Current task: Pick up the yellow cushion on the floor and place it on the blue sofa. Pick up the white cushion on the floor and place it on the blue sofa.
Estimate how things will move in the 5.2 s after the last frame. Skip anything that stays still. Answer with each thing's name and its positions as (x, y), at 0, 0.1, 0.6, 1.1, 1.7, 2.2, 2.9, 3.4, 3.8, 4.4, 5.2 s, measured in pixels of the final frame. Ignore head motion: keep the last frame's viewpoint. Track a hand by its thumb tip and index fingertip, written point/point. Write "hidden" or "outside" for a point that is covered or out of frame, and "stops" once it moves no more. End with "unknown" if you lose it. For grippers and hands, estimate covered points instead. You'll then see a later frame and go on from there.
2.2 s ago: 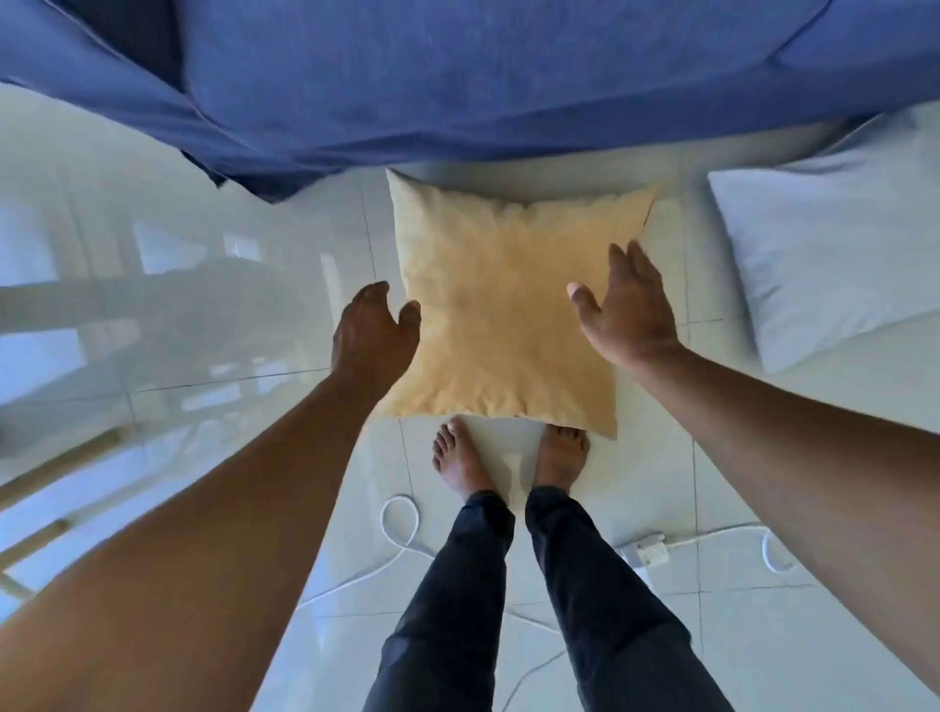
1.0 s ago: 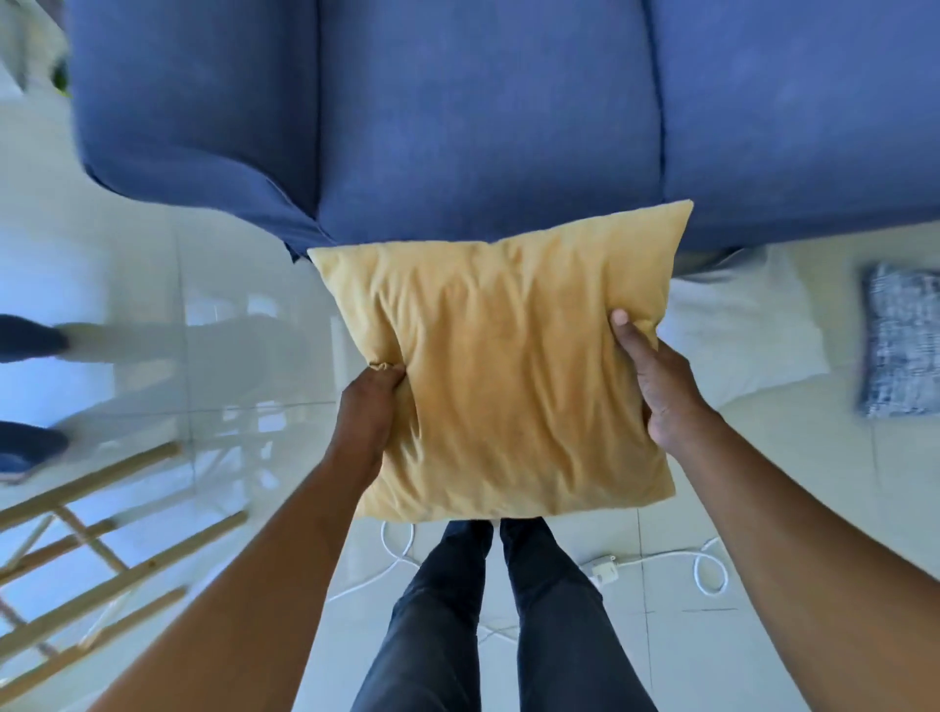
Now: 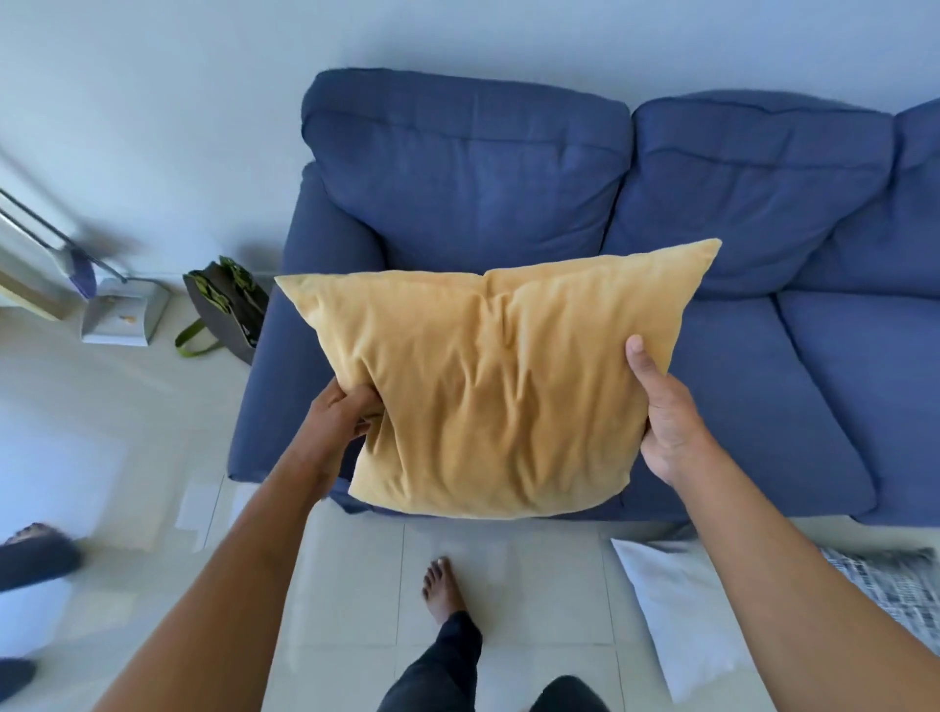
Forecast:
yellow cushion: (499, 385) (495, 362) (493, 277) (491, 268) (492, 264) (483, 281) stops
white cushion: (687, 614) (687, 614) (687, 614) (687, 614) (687, 614) (687, 614) (687, 614) (687, 614) (687, 614) (720, 597) (851, 656)
left hand: (382, 403)/(388, 390) (383, 364)/(389, 353) (406, 254)/(412, 258) (433, 236)/(429, 229) (408, 186)/(405, 196) (414, 206)/(415, 218) (673, 347)/(662, 321) (873, 552)/(845, 507) (886, 564)/(855, 529) (736, 560)/(710, 536) (844, 608)/(834, 598)
right hand: (627, 338)/(604, 343) (615, 302)/(598, 312) (580, 200)/(577, 223) (554, 225)/(561, 237) (573, 201)/(577, 202) (585, 206)/(595, 225) (765, 399)/(791, 411) outside outside (783, 639)/(773, 660) (937, 697)/(909, 707)

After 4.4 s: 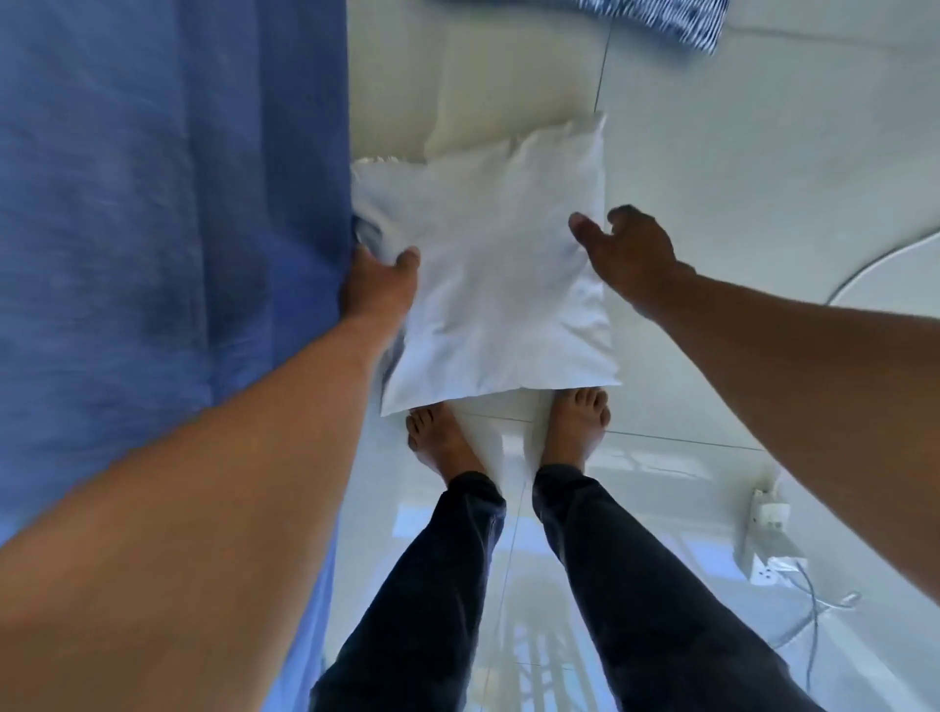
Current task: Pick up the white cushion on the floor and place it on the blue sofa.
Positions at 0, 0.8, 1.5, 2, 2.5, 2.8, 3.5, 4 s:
white cushion: (492, 267) (644, 212) hidden hidden hidden hidden hidden hidden
left hand: (417, 247)/(377, 258) (497, 205)/(475, 182) unknown
right hand: (576, 209)/(609, 222) (904, 41)/(835, 112) unknown

